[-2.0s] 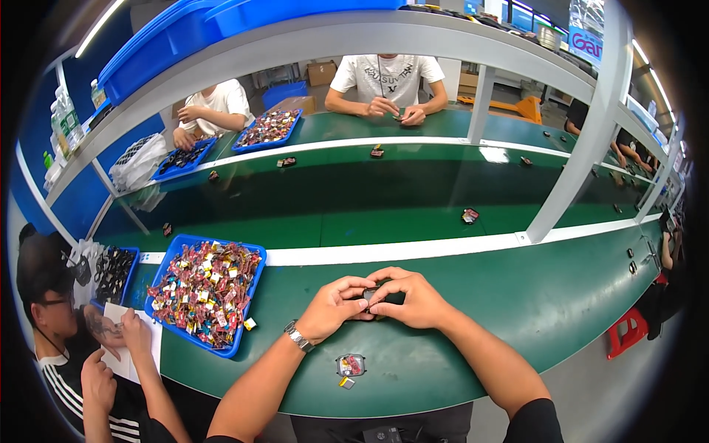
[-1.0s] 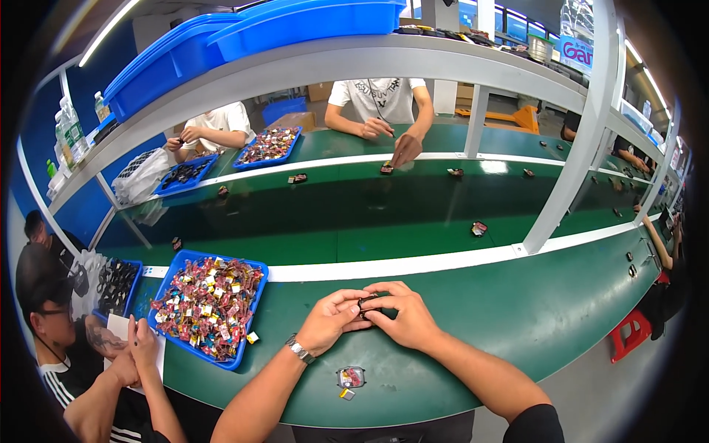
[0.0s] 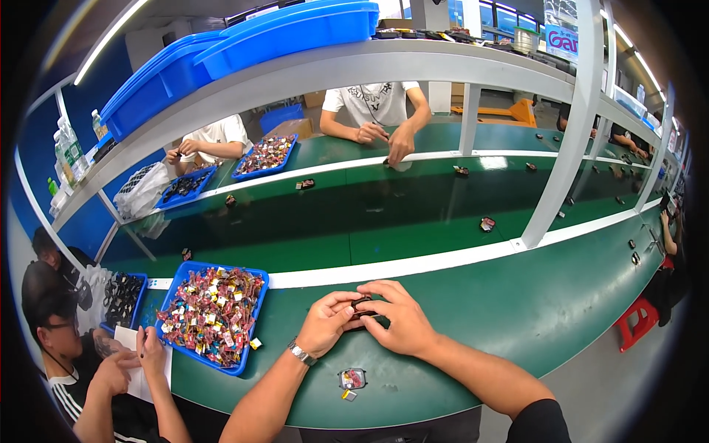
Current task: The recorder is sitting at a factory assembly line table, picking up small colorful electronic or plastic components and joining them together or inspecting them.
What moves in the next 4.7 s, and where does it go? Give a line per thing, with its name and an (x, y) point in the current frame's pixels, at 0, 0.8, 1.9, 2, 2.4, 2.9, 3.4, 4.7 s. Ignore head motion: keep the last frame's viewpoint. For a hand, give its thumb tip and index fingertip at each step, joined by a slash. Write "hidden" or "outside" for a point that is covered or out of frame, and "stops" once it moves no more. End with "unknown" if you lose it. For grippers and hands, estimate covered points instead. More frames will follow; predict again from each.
black watch case with red circuit board and battery: (362, 306) (350, 310) (368, 267) (390, 245) (448, 229) stops
black watch case with red circuit board and battery: (352, 379) (352, 379) (352, 379) (352, 379) (352, 379) (364, 334) (372, 320) (374, 318)
left hand: (352, 307)/(358, 296) (356, 306)/(365, 295) (347, 296)/(345, 281) (343, 295)/(346, 284) (346, 300)/(350, 293) (363, 306)/(372, 311) (365, 312)/(377, 303) (367, 321)/(375, 305)
right hand: (368, 318)/(360, 307) (370, 312)/(367, 303) (391, 252)/(392, 250) (406, 232)/(408, 231) (372, 330)/(369, 309) (380, 346)/(366, 314) (387, 328)/(375, 313) (378, 325)/(375, 319)

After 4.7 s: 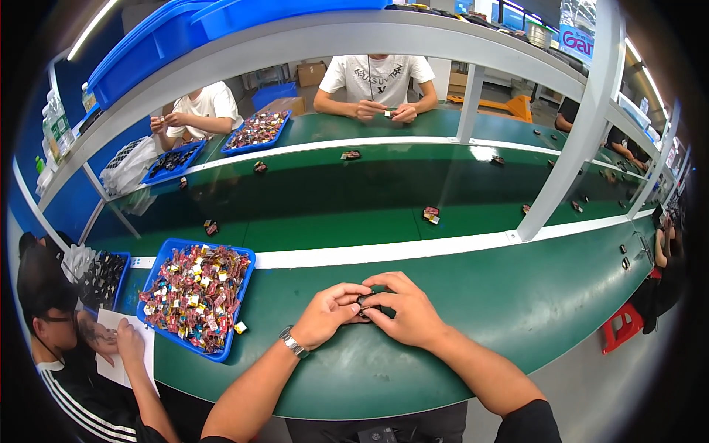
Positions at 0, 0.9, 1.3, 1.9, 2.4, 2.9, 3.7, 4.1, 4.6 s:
black watch case with red circuit board and battery: (367, 303) (366, 300) (365, 300) (360, 294) (362, 295) (361, 301) (362, 299) (366, 295) (381, 250)
left hand: (359, 306)/(368, 290) (355, 305)/(365, 290) (354, 304)/(363, 290) (352, 298)/(359, 283) (355, 298)/(362, 281) (356, 296)/(363, 282) (356, 303)/(364, 285) (358, 301)/(365, 284) (351, 281)/(348, 259)
right hand: (370, 311)/(368, 305) (366, 314)/(359, 304) (366, 310)/(362, 303) (367, 308)/(360, 295) (370, 301)/(366, 294) (369, 301)/(365, 293) (370, 304)/(365, 298) (370, 302)/(366, 296) (369, 255)/(369, 240)

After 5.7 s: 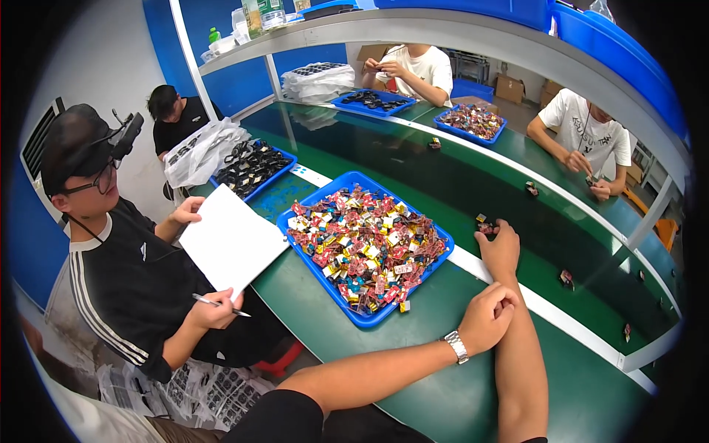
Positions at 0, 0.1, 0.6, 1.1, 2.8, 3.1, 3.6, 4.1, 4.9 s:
black watch case with red circuit board and battery: (489, 228) (487, 229) (572, 296) (592, 308) (606, 346) (620, 346) (617, 346) (626, 346) (631, 355)
left hand: (509, 304)/(512, 301) (509, 303)/(511, 301) (497, 290)/(498, 286) (504, 315)/(504, 313) (506, 315)/(506, 313) (502, 314)/(503, 313) stops
right hand: (480, 236)/(497, 222) (481, 235)/(498, 221) (535, 299)/(549, 275) (545, 297)/(556, 280) (580, 334)/(584, 335) (573, 341)/(583, 330) (569, 349)/(578, 326) (571, 338)/(585, 323) (557, 339)/(571, 319)

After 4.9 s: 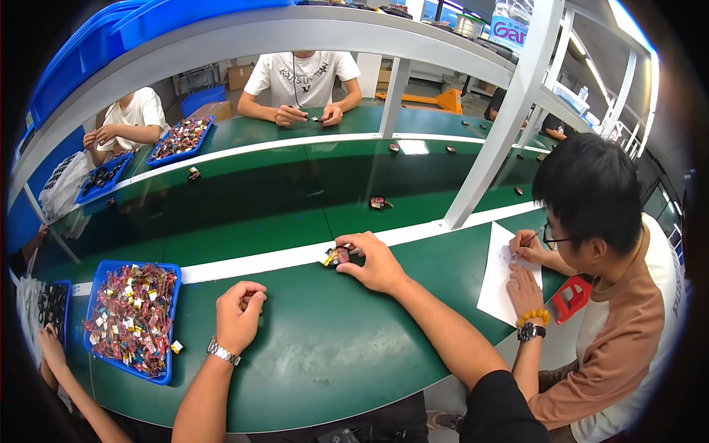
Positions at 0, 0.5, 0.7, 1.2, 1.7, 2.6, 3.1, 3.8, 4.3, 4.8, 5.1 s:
black watch case with red circuit board and battery: (342, 256) (295, 313) (285, 303) stops
left hand: (259, 294)/(262, 292) (288, 304)/(300, 298) (281, 300)/(291, 286) (282, 303)/(290, 287) (283, 308)/(286, 292) (276, 307)/(287, 293) (279, 307)/(290, 294) (278, 305)/(289, 292) (282, 298)/(293, 287) stops
right hand: (340, 268)/(339, 242) (307, 327)/(286, 294) (302, 317)/(289, 290) (299, 313)/(296, 306) (296, 317)/(293, 311) (290, 316)/(286, 309) (291, 317)/(283, 307) (294, 319)/(285, 307) (298, 304)/(293, 299) (296, 311)/(290, 301) (302, 311)/(297, 298)

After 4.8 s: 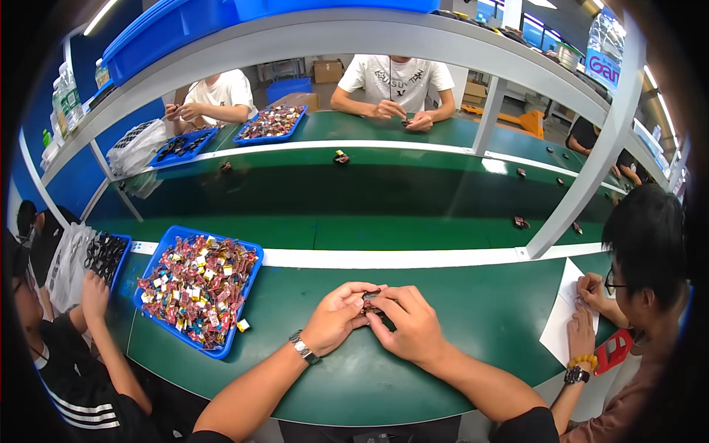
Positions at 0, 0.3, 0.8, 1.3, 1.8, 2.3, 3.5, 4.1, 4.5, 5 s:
black watch case with red circuit board and battery: (372, 302) (376, 303) (375, 306) (377, 305) (373, 304) (372, 304) (436, 221) stops
left hand: (362, 298)/(374, 288) (366, 300)/(376, 288) (355, 298)/(365, 289) (357, 299)/(365, 288) (355, 299)/(361, 289) (354, 300)/(358, 288) (358, 369)/(363, 357) (345, 398)/(347, 391) (331, 377)/(332, 368) (362, 331)/(364, 321)
right hand: (378, 312)/(375, 302) (384, 313)/(382, 300) (377, 310)/(378, 299) (375, 308)/(375, 298) (369, 308)/(374, 304) (365, 303)/(369, 294) (430, 267)/(441, 274) (429, 268)/(439, 274) (424, 271)/(430, 273) (410, 274)/(409, 271)

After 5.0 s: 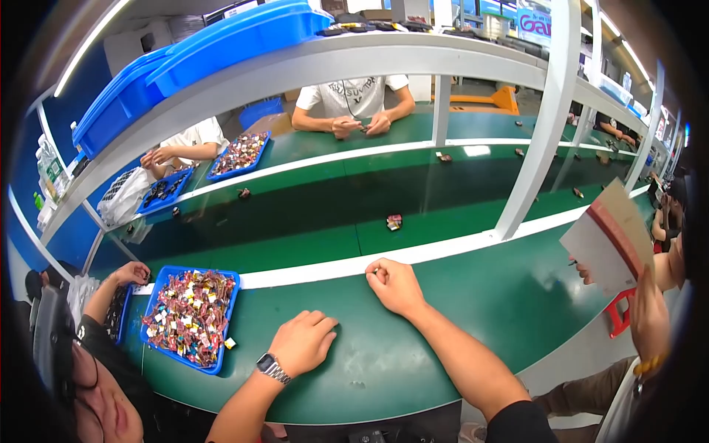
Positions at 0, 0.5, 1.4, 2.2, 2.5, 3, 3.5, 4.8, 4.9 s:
left hand: (332, 335)/(333, 326) (326, 316)/(327, 309) (317, 305)/(312, 297) (315, 308)/(309, 299) (310, 304)/(305, 292) (317, 309)/(309, 299) (313, 305)/(308, 295) (300, 299)/(296, 293) (298, 299)/(295, 292)
right hand: (373, 277)/(372, 274) (353, 291)/(355, 288) (366, 286)/(373, 285) (362, 288)/(363, 285) (362, 287)/(363, 285) (364, 286)/(367, 284) (367, 284)/(372, 282) (354, 280)/(357, 276) (354, 279)/(354, 274)

